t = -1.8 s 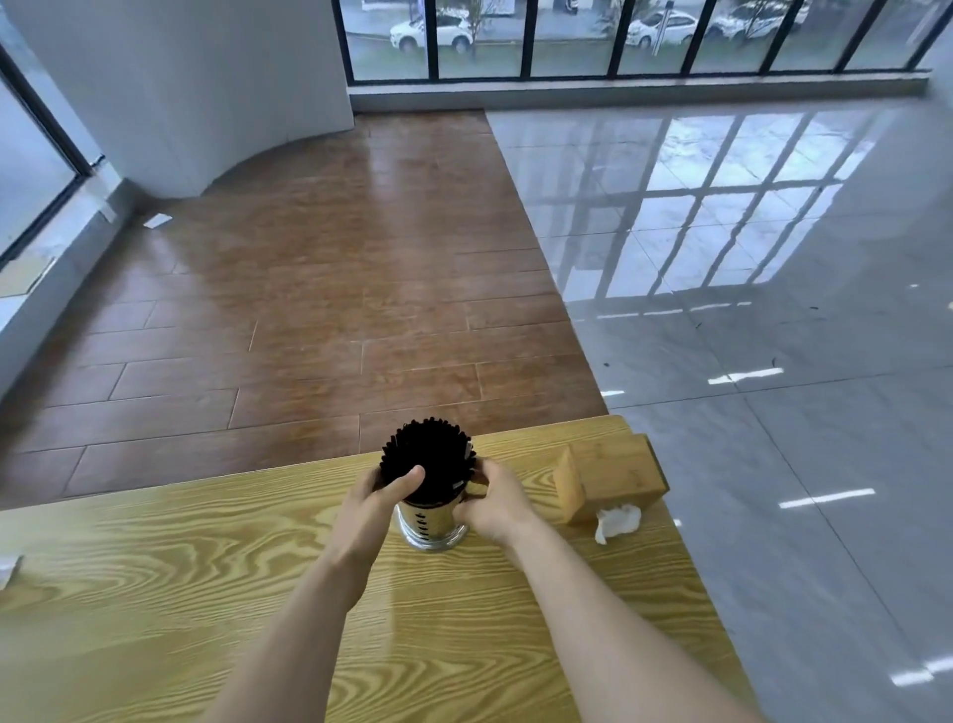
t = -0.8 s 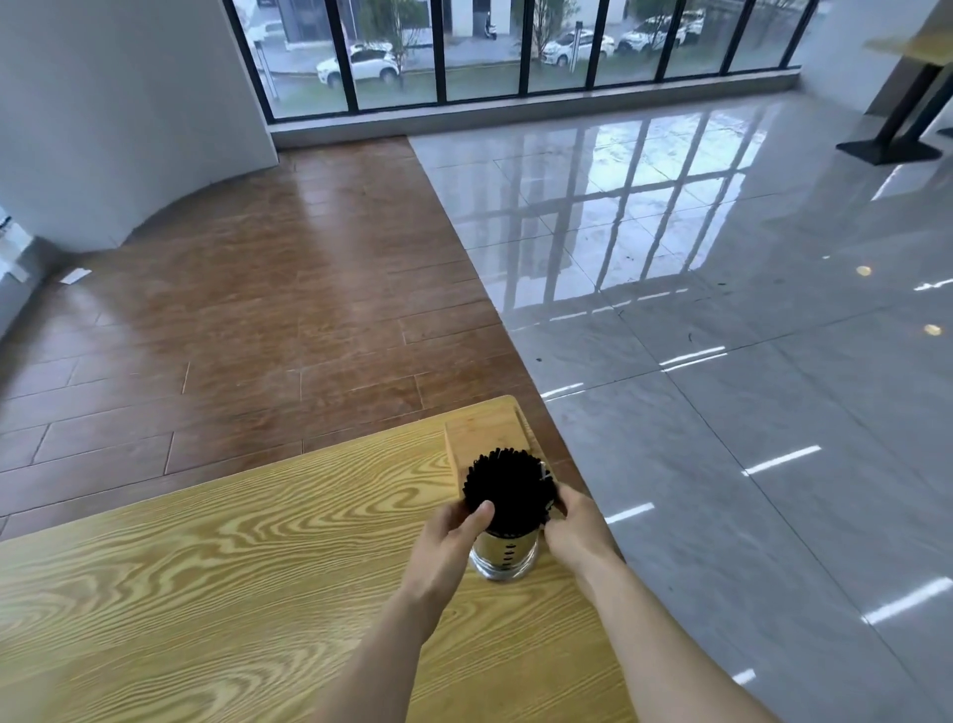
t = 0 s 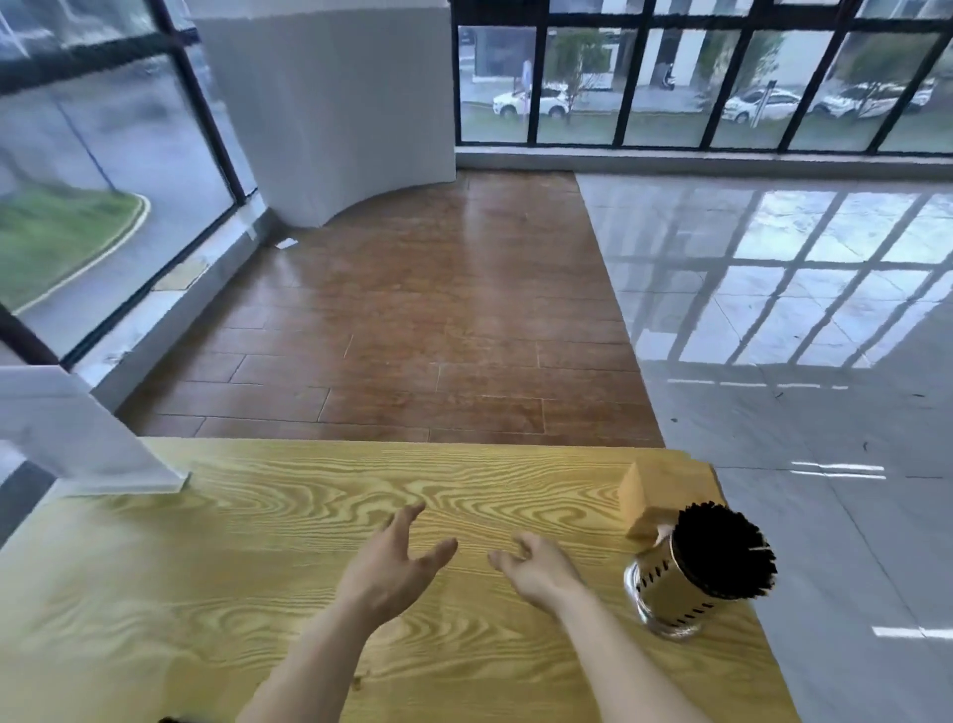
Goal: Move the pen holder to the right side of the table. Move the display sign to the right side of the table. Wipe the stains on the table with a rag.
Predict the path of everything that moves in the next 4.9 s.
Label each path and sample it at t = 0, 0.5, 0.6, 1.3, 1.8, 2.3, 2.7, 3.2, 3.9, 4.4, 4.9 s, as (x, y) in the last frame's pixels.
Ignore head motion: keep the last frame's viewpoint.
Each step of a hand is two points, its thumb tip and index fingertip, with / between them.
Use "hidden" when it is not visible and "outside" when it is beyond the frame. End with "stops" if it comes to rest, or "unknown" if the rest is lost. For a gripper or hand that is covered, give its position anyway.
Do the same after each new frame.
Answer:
white acrylic display sign: (74, 432) (74, 432) (74, 432) (100, 430) (180, 445) (453, 522) (643, 614) (682, 602) (741, 653) stops
black rag: (170, 719) (170, 719) (170, 719) (170, 719) (170, 719) (170, 719) (170, 719) (170, 719) (170, 719) outside outside
left hand: (456, 534)/(423, 496) (25, 508)/(15, 498) outside outside (1, 472)/outside (318, 562)/(335, 483) (586, 694)/(591, 602) (663, 721)/(653, 612) outside/(287, 660) outside/(97, 687) (130, 695)/(135, 635)
right hand: (485, 551)/(510, 534) (136, 513)/(191, 487) (92, 500)/(153, 475) (56, 439)/(91, 402) (122, 470)/(177, 425) (474, 570)/(501, 538) (762, 693)/(790, 657) (832, 696)/(857, 648) outside outside outside

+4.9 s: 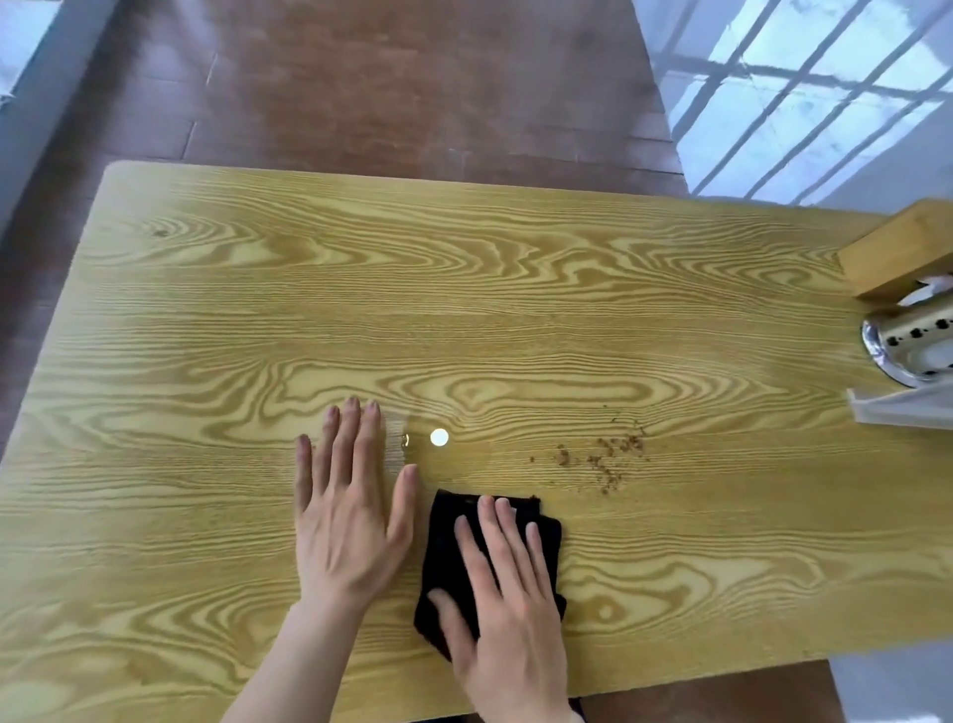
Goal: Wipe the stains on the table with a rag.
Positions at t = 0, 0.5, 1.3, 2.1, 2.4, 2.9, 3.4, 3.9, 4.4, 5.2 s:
black rag: (488, 572) (475, 434) (472, 465) (459, 469) (525, 442) (656, 426) (580, 440) (675, 407) (587, 425) (771, 442)
left hand: (407, 468)/(367, 407) (395, 460)/(357, 404) (406, 467)/(358, 408) (415, 464)/(370, 406) (421, 466)/(373, 409) (508, 438)/(464, 381) (509, 440)/(467, 383) (514, 438)/(468, 381) (508, 439)/(466, 383) (518, 440)/(475, 381)
right hand: (432, 587)/(463, 516) (452, 420)/(464, 386) (414, 495)/(443, 421) (428, 495)/(416, 446) (543, 412)/(527, 399) (643, 420)/(648, 384) (514, 456)/(519, 411) (637, 393)/(664, 365) (518, 438)/(525, 397) (724, 408)/(746, 390)

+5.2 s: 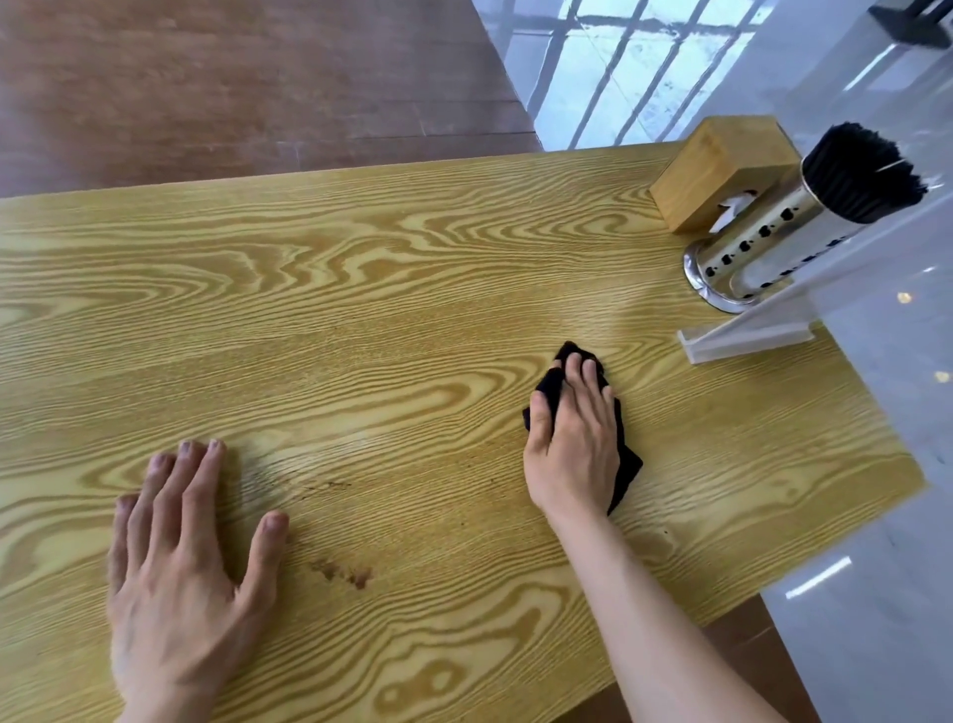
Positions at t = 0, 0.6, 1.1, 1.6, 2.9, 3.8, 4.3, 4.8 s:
black rag: (582, 425) (359, 488) (318, 498) (343, 520) (368, 555) (272, 624) (329, 679) (331, 648)
left hand: (273, 511)/(216, 443) (230, 520)/(191, 447) (230, 532)/(211, 454) (272, 574)/(274, 497) (153, 720)/(120, 629) (215, 694)/(203, 597) outside/(278, 630) (153, 705)/(131, 529)
right hand: (543, 390)/(570, 361) (303, 466)/(317, 414) (250, 551)/(244, 472) (277, 584)/(263, 500) (320, 616)/(341, 524) (252, 699)/(229, 608) outside/(306, 643) (433, 592)/(467, 445)

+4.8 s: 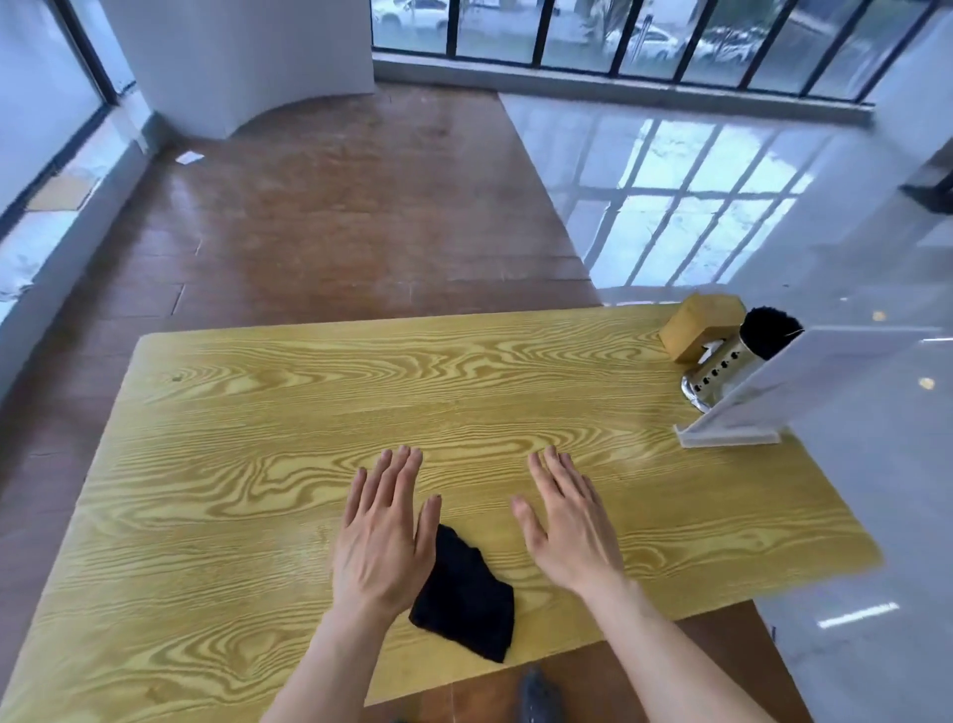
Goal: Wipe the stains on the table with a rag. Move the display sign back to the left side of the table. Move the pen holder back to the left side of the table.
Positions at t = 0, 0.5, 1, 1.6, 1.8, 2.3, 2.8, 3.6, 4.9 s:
white acrylic display sign: (797, 383) (797, 383) (797, 383) (726, 405) (641, 398) (321, 372) (232, 308) (230, 372) (230, 372)
left hand: (433, 494)/(417, 449) (674, 419)/(635, 377) (777, 399)/(722, 374) (756, 417)/(713, 377) (653, 410)/(608, 371) (216, 405)/(183, 370) (69, 329)/(63, 295) (147, 359)/(109, 347) (766, 369)/(723, 329)
right hand: (518, 496)/(534, 446) (674, 437)/(692, 398) (830, 415)/(831, 415) (818, 410)/(820, 381) (729, 403)/(722, 374) (367, 381)/(352, 360) (240, 309)/(225, 305) (285, 329)/(308, 317) (755, 381)/(767, 353)

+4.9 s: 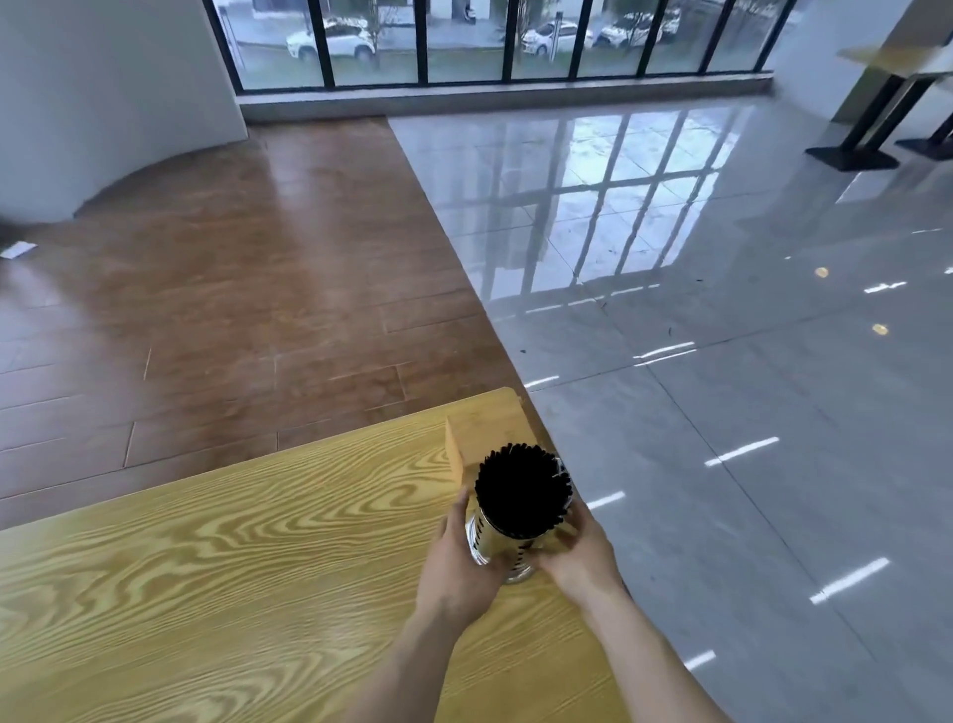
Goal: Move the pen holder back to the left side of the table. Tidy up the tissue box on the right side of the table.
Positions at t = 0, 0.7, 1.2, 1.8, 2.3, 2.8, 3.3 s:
perforated metal holder with black sticks: (518, 510) (382, 507) (320, 452) stops
left hand: (511, 554)/(465, 482) (378, 547)/(337, 500) (306, 490)/(281, 456) (343, 528)/(320, 519) (452, 487)/(434, 478) (470, 460)/(452, 445) (464, 454)/(459, 434)
right hand: (510, 562)/(543, 496) (378, 555)/(401, 497) (323, 490)/(338, 443) (387, 523)/(399, 505) (524, 482)/(533, 471) (511, 454)/(520, 432) (520, 427)/(519, 411)

